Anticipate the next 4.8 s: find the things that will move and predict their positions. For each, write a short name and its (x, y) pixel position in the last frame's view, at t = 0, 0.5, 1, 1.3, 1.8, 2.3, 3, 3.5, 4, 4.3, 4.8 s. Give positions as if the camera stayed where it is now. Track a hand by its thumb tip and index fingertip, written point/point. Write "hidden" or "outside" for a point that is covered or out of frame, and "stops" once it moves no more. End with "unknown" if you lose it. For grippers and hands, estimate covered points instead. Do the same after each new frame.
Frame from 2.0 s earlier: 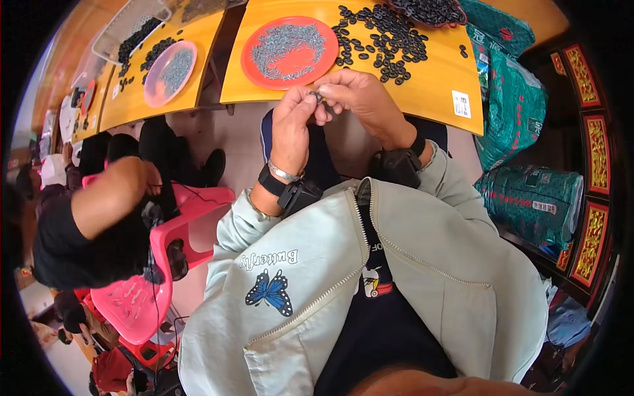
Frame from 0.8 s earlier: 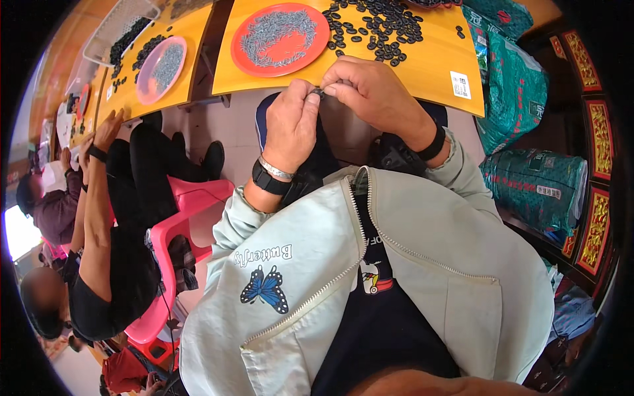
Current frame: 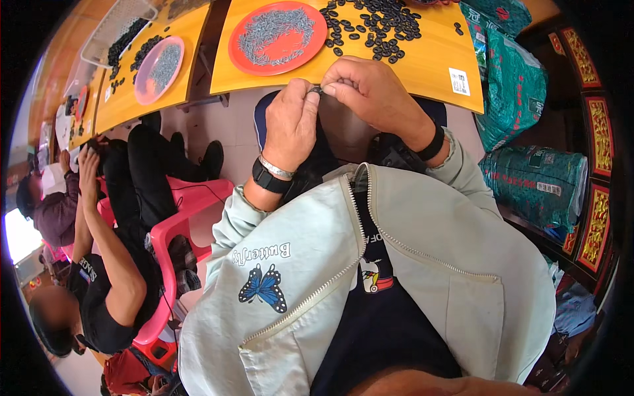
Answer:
black oval plastic piece: (316, 89) (316, 90) (310, 92) (316, 91) (318, 93) (319, 95) (320, 100) (295, 86) (295, 86) (295, 87) (315, 84)
black oval plastic piece: hidden hidden hidden hidden hidden hidden hidden hidden hidden (352, 35) (323, 83)
left hand: (316, 96)/(311, 96) (315, 97)/(314, 99) (313, 97)/(311, 98) (315, 95)/(314, 99) (318, 99)/(315, 99) (319, 101)/(316, 101) (322, 105)/(318, 105) (294, 90)/(298, 95) (295, 91)/(299, 95) (295, 92)/(301, 95) (311, 85)/(320, 88)
right hand: (334, 88)/(333, 82) (331, 90)/(333, 84) (341, 80)/(346, 78) (336, 88)/(338, 85) (336, 90)/(335, 85) (337, 92)/(336, 87) (333, 99)/(333, 96) (356, 48)/(356, 42) (341, 46)/(343, 43) (356, 34)/(347, 26) (332, 89)/(319, 78)

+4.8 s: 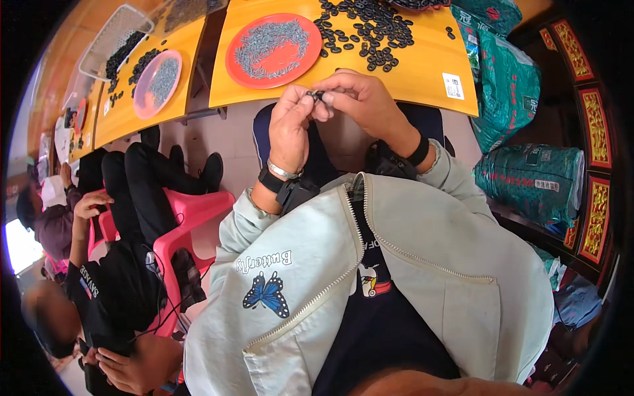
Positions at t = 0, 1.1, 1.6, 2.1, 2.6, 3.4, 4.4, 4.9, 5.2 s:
black oval plastic piece: (311, 95) (314, 100) (315, 101) (316, 101) (315, 101) (317, 103) (322, 105) (323, 112) (322, 113)
black oval plastic piece: (319, 94) (333, 94) (328, 94) (325, 96) (324, 97) (321, 100) (324, 99) (324, 106) (323, 108)
left hand: (307, 96)/(316, 99) (311, 104)/(316, 109) (314, 107)/(317, 111) (314, 105)/(316, 111) (313, 106)/(315, 112) (314, 105)/(319, 112) (317, 111)/(316, 118) (326, 119)/(314, 106) (325, 120)/(315, 109)
right hand: (327, 99)/(315, 90) (340, 94)/(324, 92) (339, 93)/(327, 92) (336, 98)/(327, 90) (334, 99)/(326, 92) (328, 108)/(318, 96) (331, 114)/(321, 96) (333, 121)/(320, 99) (335, 122)/(317, 102)

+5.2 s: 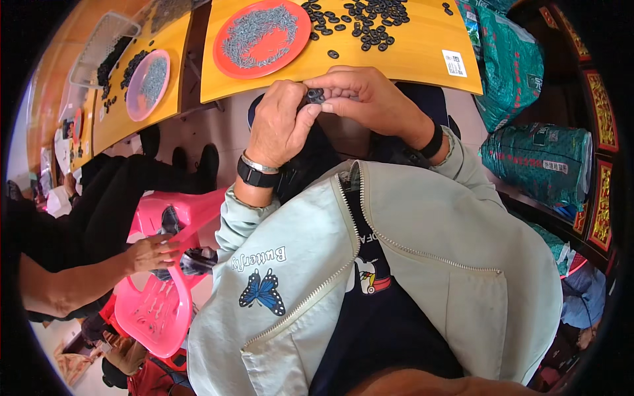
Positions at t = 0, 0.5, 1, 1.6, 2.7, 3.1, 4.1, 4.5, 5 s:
left hand: (318, 106)/(306, 95) (317, 108)/(306, 95) (308, 95)/(312, 99) (308, 94)/(312, 100) (314, 103)/(303, 96) stops

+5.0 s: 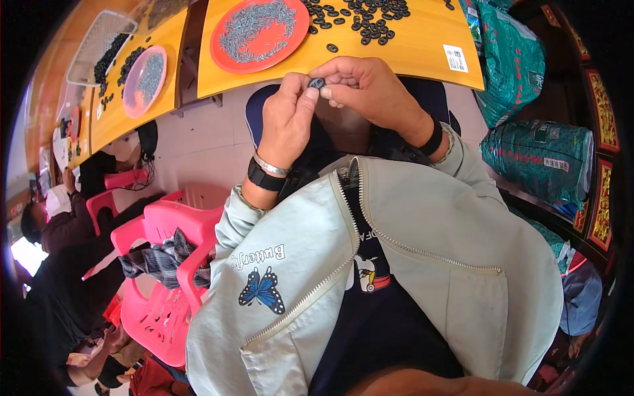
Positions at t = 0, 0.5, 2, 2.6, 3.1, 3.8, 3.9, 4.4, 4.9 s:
black oval plastic piece: hidden hidden hidden hidden (329, 28) (306, 78) (306, 78) (286, 79) (258, 81)
left hand: (313, 92)/(310, 94) (316, 97)/(305, 84) (296, 90)/(295, 94) (308, 93)/(306, 96) (301, 82)/(306, 84) (305, 81)/(309, 88) (305, 81)/(309, 89) (284, 80)/(289, 86) (251, 80)/(257, 86)
right hand: (327, 94)/(313, 82) (325, 93)/(306, 80) outside (348, 21)/(345, 18) (337, 31)/(332, 24) (314, 83)/(310, 77) (313, 83)/(309, 78) (293, 83)/(291, 77) (287, 30)/(287, 27)

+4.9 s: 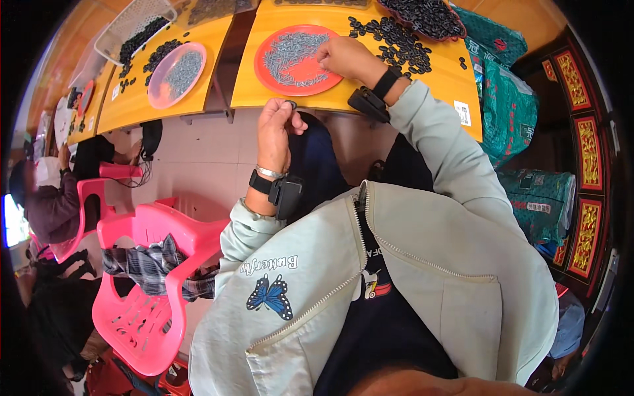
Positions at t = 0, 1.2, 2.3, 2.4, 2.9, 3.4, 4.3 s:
right hand: (322, 64)/(321, 61) (324, 63)/(320, 61) (309, 55)/(304, 47) (310, 52)/(307, 48) (313, 54)/(312, 50) (304, 53)/(305, 51) (445, 8)/(438, 5)

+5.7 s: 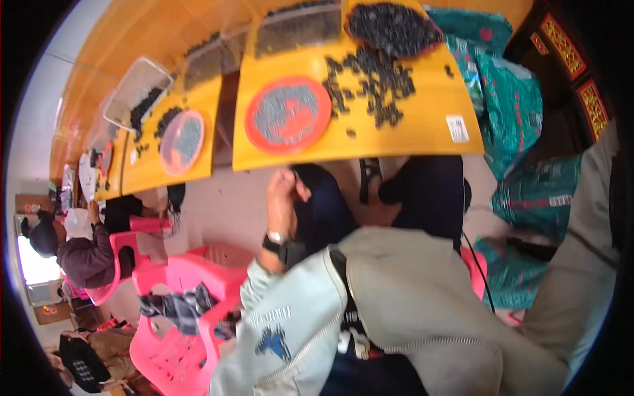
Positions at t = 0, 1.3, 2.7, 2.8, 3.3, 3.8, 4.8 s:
black oval plastic piece: (293, 174) (288, 167) (311, 173) (314, 174) (334, 159) hidden hidden
left hand: (290, 173)/(294, 179) (283, 166)/(289, 171) (305, 170)/(310, 173) (306, 171)/(313, 174) (327, 160)/(334, 164) (339, 155)/(346, 161) (306, 153)/(315, 156)
right hand: (463, 208)/(457, 189) (295, 115)/(294, 109) (316, 183)/(312, 176) (318, 182)/(314, 175) (338, 164)/(333, 158) (369, 120)/(367, 117) (346, 107)/(343, 105)

